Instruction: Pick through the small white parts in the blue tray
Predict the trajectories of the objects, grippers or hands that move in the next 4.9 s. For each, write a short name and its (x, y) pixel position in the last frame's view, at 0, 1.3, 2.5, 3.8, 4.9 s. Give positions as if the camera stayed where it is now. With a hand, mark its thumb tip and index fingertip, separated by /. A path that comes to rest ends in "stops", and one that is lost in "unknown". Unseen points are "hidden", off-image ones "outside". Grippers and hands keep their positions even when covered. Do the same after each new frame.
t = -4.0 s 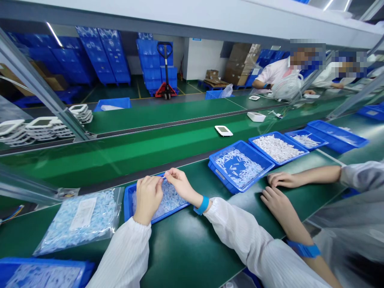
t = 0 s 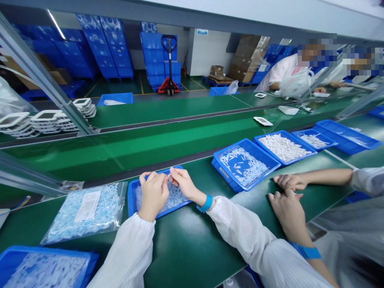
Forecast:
left hand: (166, 178)/(169, 183) (168, 179)/(171, 182) (164, 182)/(169, 184) (163, 182)/(169, 181) (160, 183)/(166, 188)
right hand: (171, 167)/(172, 181) (171, 169)/(182, 183) (171, 172)/(178, 186) (176, 167)/(176, 180) (172, 182)/(168, 187)

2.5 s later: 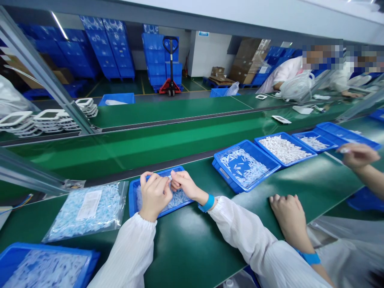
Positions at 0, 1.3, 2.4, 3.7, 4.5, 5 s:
left hand: (165, 182)/(170, 184) (164, 182)/(170, 181) (161, 183)/(167, 188) (166, 179)/(170, 176) (159, 185)/(167, 181) (160, 185)/(163, 186)
right hand: (172, 172)/(179, 186) (178, 168)/(177, 180) (173, 182)/(169, 187) (170, 173)/(169, 179) (205, 175)/(202, 177) (175, 184)/(174, 185)

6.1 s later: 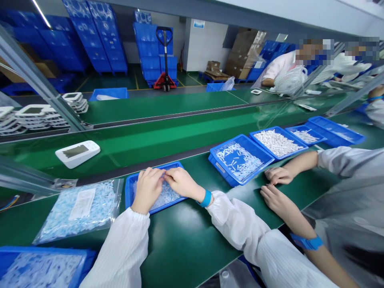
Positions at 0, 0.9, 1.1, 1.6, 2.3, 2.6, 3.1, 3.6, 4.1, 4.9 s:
left hand: (161, 178)/(166, 172) (161, 173)/(164, 174) (163, 174)/(165, 174) (163, 175)/(166, 176) (163, 174)/(165, 176) (164, 175)/(166, 177) (164, 175)/(166, 177) (165, 176)/(166, 178) (165, 176)/(165, 180) (164, 177)/(165, 182)
right hand: (165, 176)/(165, 180) (165, 168)/(164, 172) (167, 166)/(168, 175) (168, 165)/(169, 172) (166, 169)/(168, 172) (165, 170)/(167, 173) (167, 169)/(170, 173) (166, 171)/(169, 175) (166, 172)/(168, 176) (168, 173)/(170, 178)

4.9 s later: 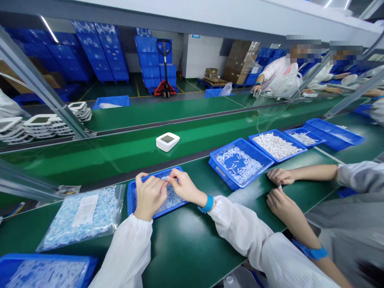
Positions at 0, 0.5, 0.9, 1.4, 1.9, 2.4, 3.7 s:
left hand: (165, 182)/(166, 187) (165, 183)/(168, 188) (165, 181)/(168, 182) (167, 181)/(167, 180) (167, 183)/(166, 182) (170, 182)/(169, 182) (161, 179)/(161, 178)
right hand: (169, 178)/(171, 183) (169, 181)/(172, 184) (166, 176)/(171, 181) (168, 176)/(171, 181) (173, 173)/(172, 171) (211, 161)/(208, 156) (166, 174)/(167, 179)

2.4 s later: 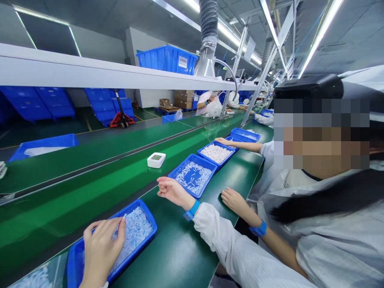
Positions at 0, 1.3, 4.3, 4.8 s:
left hand: (124, 222)/(124, 222) (114, 223)/(115, 221) unknown
right hand: (160, 185)/(159, 180) (119, 214)/(121, 220) (115, 219)/(120, 224) (114, 220)/(117, 224)

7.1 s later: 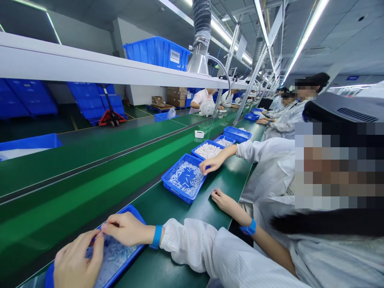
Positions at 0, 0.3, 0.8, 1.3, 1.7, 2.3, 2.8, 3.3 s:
small translucent white plastic part: (101, 230) (102, 230) (99, 231) (97, 230) (92, 236) (96, 232) (100, 229) (102, 233)
left hand: (102, 238)/(101, 234) (103, 240)/(99, 238) (97, 238)/(101, 237) (92, 235)/(98, 241) (90, 237)/(93, 243) (95, 235)/(100, 236) (96, 235)/(102, 234) (100, 241)/(101, 238)
right hand: (101, 229)/(106, 235) (103, 227)/(107, 235) (99, 228)/(107, 236) (96, 232)/(103, 238) (93, 236)/(97, 241) (97, 228)/(108, 234) (100, 225)/(108, 233) unknown

